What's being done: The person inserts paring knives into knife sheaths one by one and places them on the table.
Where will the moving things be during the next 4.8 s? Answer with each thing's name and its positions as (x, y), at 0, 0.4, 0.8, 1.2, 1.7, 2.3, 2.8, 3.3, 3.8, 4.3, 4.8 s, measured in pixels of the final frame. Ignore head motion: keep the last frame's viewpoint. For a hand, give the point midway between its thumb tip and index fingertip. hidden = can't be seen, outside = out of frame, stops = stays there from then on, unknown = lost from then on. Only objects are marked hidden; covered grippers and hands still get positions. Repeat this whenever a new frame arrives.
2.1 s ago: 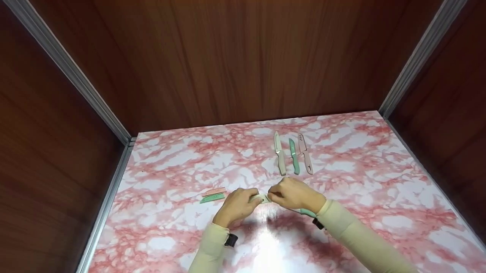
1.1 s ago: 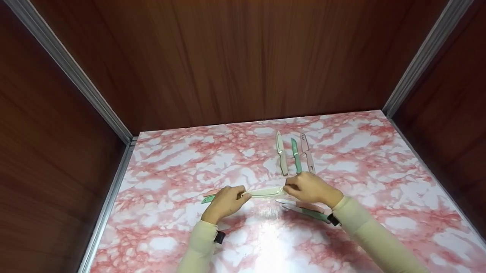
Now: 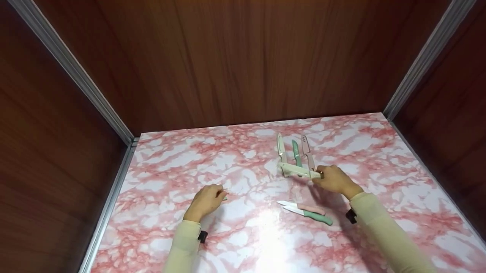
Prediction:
cream paring knife with cream sheath: (309, 174) (316, 169) (326, 162) (327, 158) stops
right hand: (318, 176) (323, 172) (330, 163) (333, 160) (329, 159) (329, 160) (329, 156) (317, 178) (308, 204) (312, 214) (312, 214)

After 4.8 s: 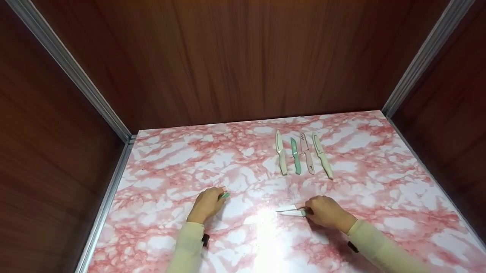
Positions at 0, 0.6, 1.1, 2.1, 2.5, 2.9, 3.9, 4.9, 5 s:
green-handled paring knife: (304, 214) (302, 218) (303, 218) (292, 196) (286, 193) (284, 192) (280, 194) stops
green knife sheath: (222, 198) (224, 197) (226, 197) (241, 192) (248, 194) (251, 195) stops
left hand: (229, 196) (231, 197) (233, 196) (245, 192) (251, 194) (255, 195) (258, 196) stops
right hand: (310, 212) (307, 215) (307, 215) (296, 195) (289, 191) (287, 190) (285, 192) stops

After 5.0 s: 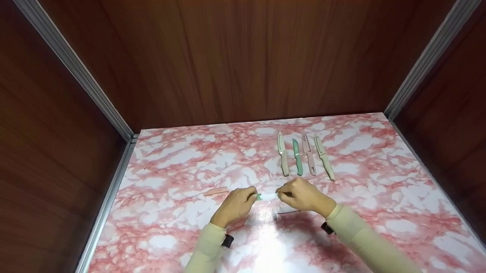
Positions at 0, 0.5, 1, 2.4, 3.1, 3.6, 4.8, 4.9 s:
green-handled paring knife: (279, 196) (278, 196) (276, 195) (273, 196) (272, 196) (272, 197) (296, 189) (299, 188)
green knife sheath: (255, 197) (256, 197) (256, 197) (261, 197) (264, 197) hidden (280, 189) (283, 188)
right hand: (284, 193) (285, 194) (282, 194) (282, 193) (279, 195) (279, 195) (297, 186) (300, 186)

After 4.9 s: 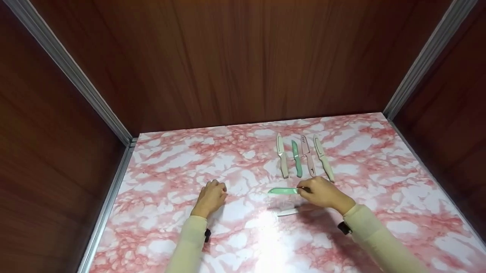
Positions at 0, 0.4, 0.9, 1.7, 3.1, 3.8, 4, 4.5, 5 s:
green-handled paring knife: (298, 191) (311, 185) (327, 173) (342, 163) (337, 159) stops
green knife sheath: (283, 191) (295, 183) (313, 168) (334, 153) stops
pink knife sheath: hidden (219, 194) (221, 196) (224, 201) (229, 201) (232, 199) stops
left hand: (230, 190) (226, 192) (226, 194) (228, 200) (235, 202) (238, 199) stops
right hand: (300, 188) (314, 181) (330, 172) (346, 160) (337, 160) (312, 180) (309, 190) (309, 207) (306, 207)

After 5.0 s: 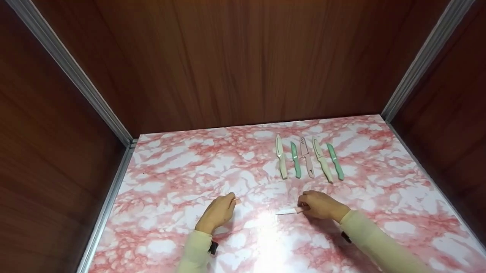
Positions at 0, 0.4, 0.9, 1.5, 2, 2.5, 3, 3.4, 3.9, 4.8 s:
pink-handled paring knife: (299, 209) (299, 209) (295, 197) (289, 193) (286, 194) (285, 193) (284, 196) stops
pink knife sheath: (235, 199) (235, 200) (240, 199) (246, 197) (252, 197) (254, 198) (255, 199) stops
left hand: (239, 201) (240, 201) (243, 199) (250, 197) (255, 197) (258, 198) (259, 199) (261, 199) stops
right hand: (305, 208) (305, 208) (301, 196) (293, 192) (290, 193) (290, 193) (291, 195) stops

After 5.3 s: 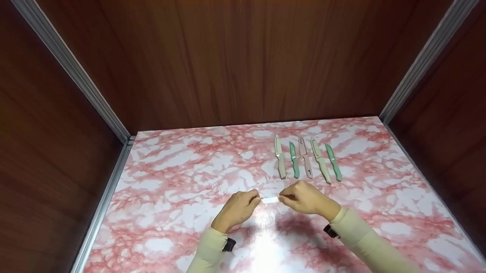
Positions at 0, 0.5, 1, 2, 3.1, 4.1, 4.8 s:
pink knife sheath: (258, 200) (258, 201) (258, 199) (260, 198) (264, 197) (266, 197) (270, 198)

